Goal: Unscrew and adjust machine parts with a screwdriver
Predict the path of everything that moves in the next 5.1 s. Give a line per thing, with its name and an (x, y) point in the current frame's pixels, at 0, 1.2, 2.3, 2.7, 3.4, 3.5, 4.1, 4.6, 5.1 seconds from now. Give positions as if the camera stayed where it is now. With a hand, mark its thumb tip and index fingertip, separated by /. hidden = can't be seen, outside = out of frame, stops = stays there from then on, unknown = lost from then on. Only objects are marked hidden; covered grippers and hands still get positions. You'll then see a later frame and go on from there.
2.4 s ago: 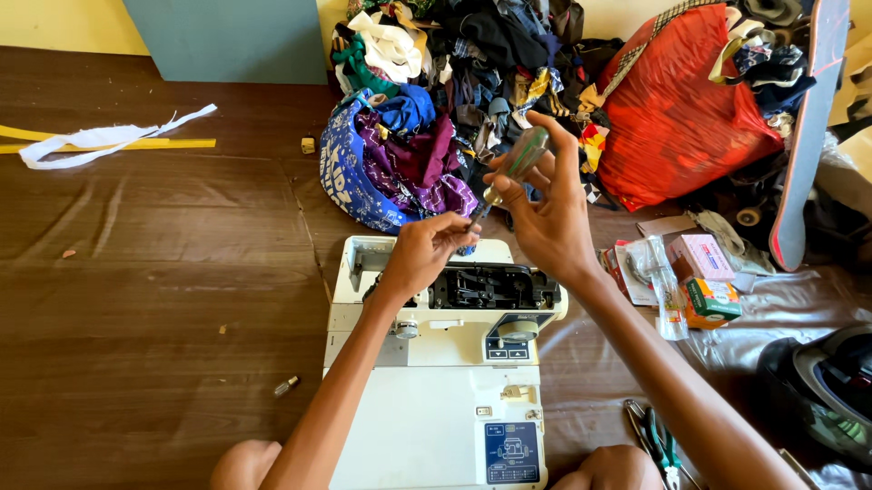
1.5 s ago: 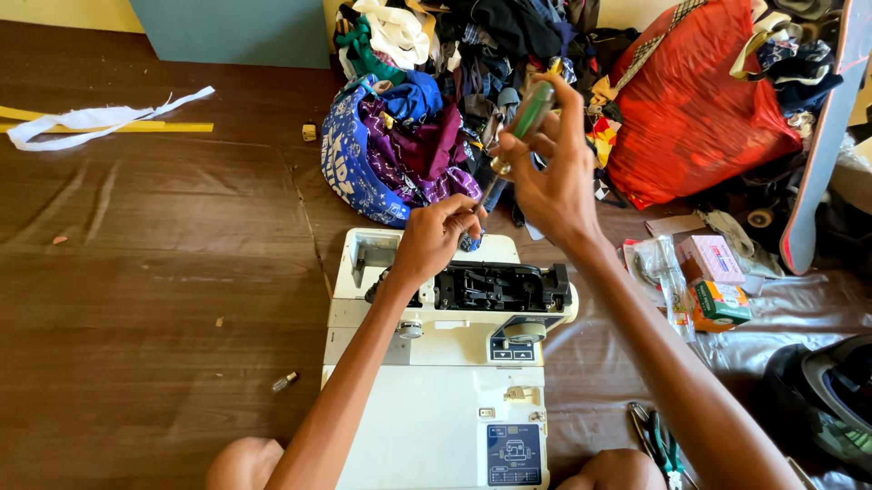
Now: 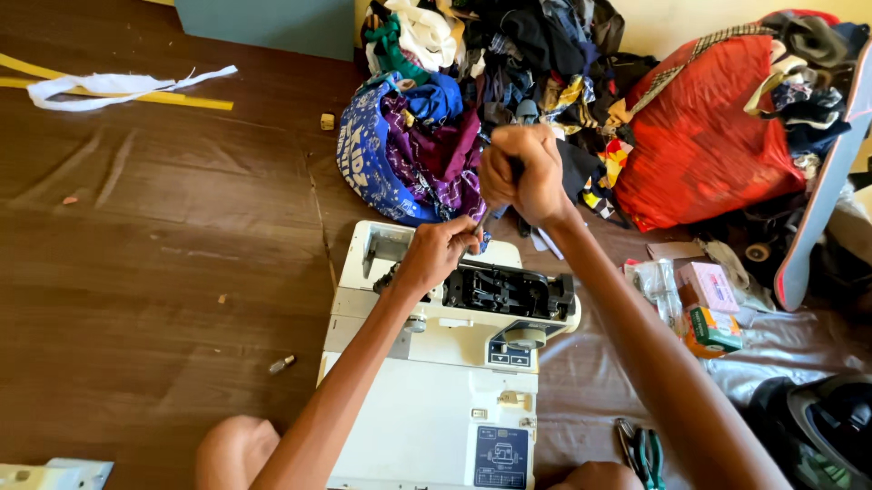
green-handled screwdriver: (490, 207) (495, 190) (513, 185) (509, 196) (515, 187) (516, 185) (521, 176) (519, 178) (514, 190)
left hand: (481, 237)/(483, 244) (483, 238)/(484, 248) (485, 234)/(489, 238) (483, 189)/(522, 207) (475, 181)/(508, 221) (489, 199)/(514, 235) (504, 181)/(524, 195) (527, 212)/(530, 186) (507, 217)/(514, 214)
right hand: (501, 137)/(515, 179) (519, 104)/(494, 157) (528, 93)/(513, 133) (556, 104)/(526, 151) (514, 119)/(528, 180) (532, 123)/(556, 173) (505, 151)/(524, 120) (537, 145)/(531, 116) (523, 169)/(506, 117)

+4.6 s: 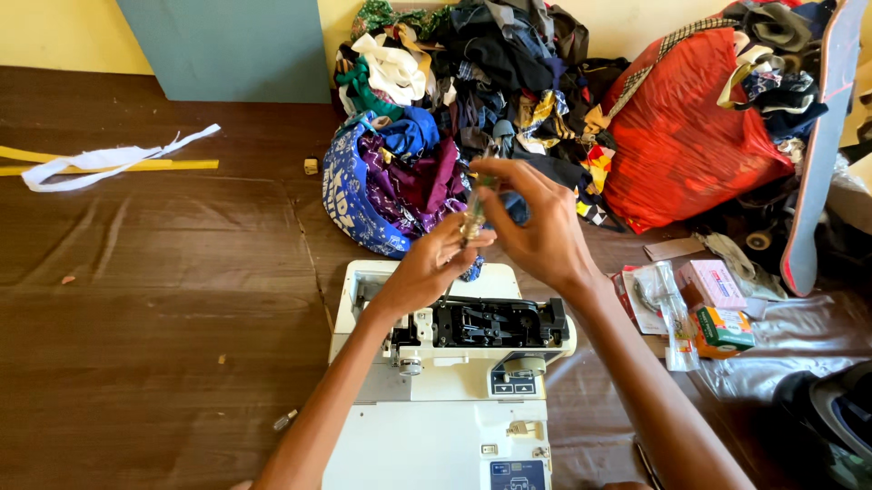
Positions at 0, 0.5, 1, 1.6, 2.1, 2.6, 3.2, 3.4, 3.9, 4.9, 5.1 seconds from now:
green-handled screwdriver: (473, 223) (471, 234) (471, 238) (482, 234) (475, 231) (465, 234) (486, 244) (491, 252) (496, 246) (625, 414) (604, 413)
left hand: (486, 255)/(490, 224) (473, 257)/(479, 253) (467, 269)/(467, 263) (477, 273)/(471, 265) (467, 268)/(476, 264) (475, 283)/(466, 281) (460, 290)/(467, 273) (459, 294)/(470, 280) (464, 291)/(469, 272) (575, 437)/(583, 423) (559, 435)/(567, 422)
right hand: (483, 191)/(471, 165) (472, 217)/(444, 171) (458, 223)/(464, 167) (472, 222)/(520, 157) (470, 231)/(483, 185) (454, 246)/(473, 177) (467, 249)/(486, 195) (471, 254)/(478, 217) (476, 243)/(479, 224) (623, 391)/(627, 389) (589, 394)/(604, 390)

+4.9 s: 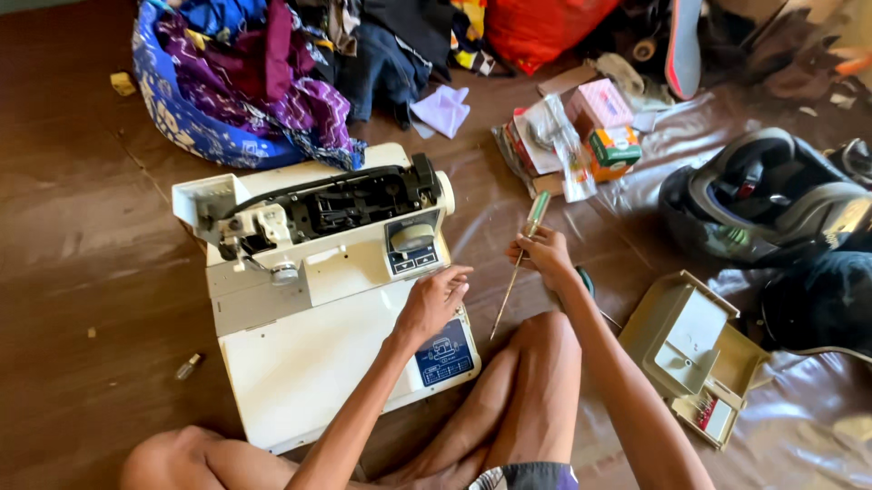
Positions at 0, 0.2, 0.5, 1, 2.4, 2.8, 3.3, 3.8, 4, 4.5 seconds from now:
green-handled screwdriver: (522, 255) (509, 261) (500, 265) stops
small metal screw: hidden hidden hidden hidden hidden (386, 346) (324, 337) (288, 344) (285, 351) (300, 342)
left hand: (466, 289)/(473, 274) (460, 293)/(467, 279) (463, 289)/(470, 277) (470, 289)/(477, 276) (370, 327)/(380, 316) (380, 338)/(390, 346) (319, 336)/(332, 340) (284, 342)/(290, 340) (276, 347)/(281, 338) (294, 349)/(296, 331)
right hand: (518, 234)/(523, 232) (493, 248)/(508, 240) (494, 253)/(508, 248) (498, 256)/(506, 263) (427, 406)/(441, 399) (387, 348)/(390, 341) (330, 342)/(326, 337) (304, 351)/(295, 331) (293, 352)/(289, 330) (308, 346)/(299, 338)

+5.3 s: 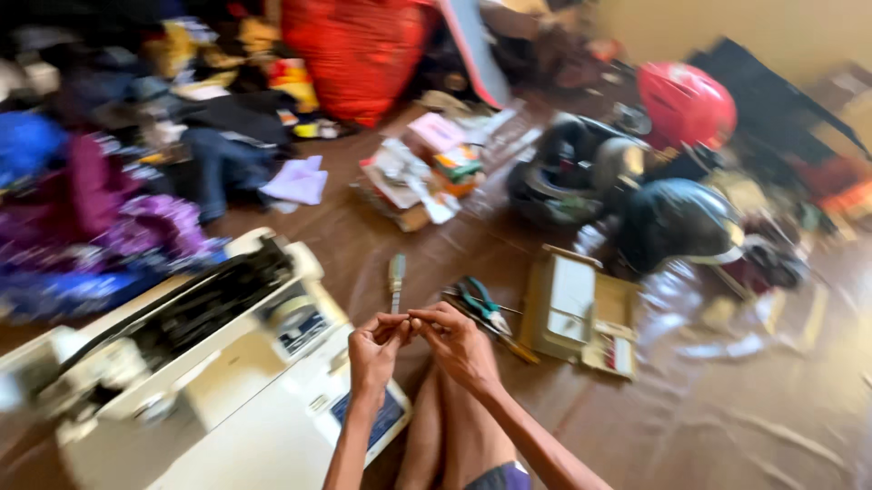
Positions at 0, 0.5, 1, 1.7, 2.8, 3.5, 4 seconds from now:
small metal screw: (409, 316) (570, 329) (577, 304) hidden hidden hidden hidden
left hand: (409, 323)/(408, 319) (560, 333)/(559, 324) (527, 330)/(539, 308) (203, 335)/(210, 313) (226, 256)/(234, 245) (185, 260)/(209, 252) (215, 259)/(213, 255)
right hand: (414, 324)/(407, 315) (575, 330)/(569, 332) (579, 305)/(575, 303) (250, 280)/(258, 277) (262, 277)/(266, 260) (260, 260)/(236, 226) (275, 265)/(287, 260)

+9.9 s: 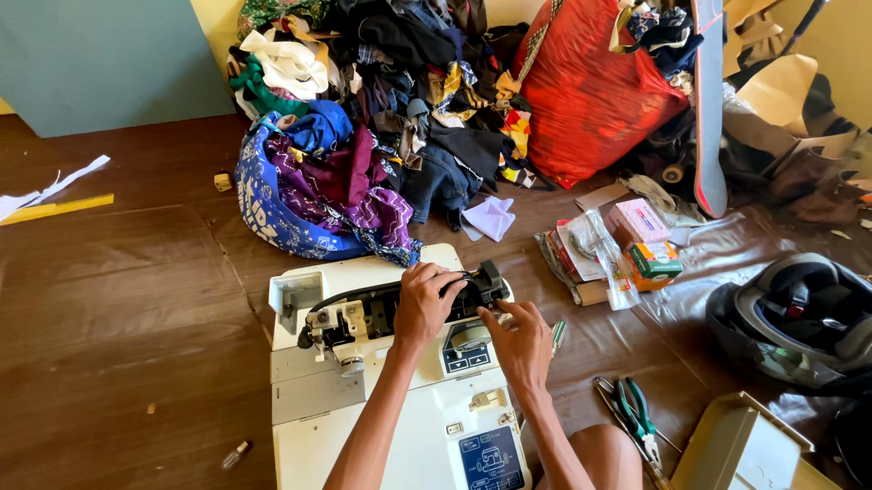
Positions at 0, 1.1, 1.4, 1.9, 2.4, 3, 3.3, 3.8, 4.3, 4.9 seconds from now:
left hand: (467, 281)/(461, 278) (467, 282)/(461, 279) (465, 282)/(460, 278) (469, 280)/(469, 275) (461, 307)/(460, 306) (449, 292)/(451, 296) stops

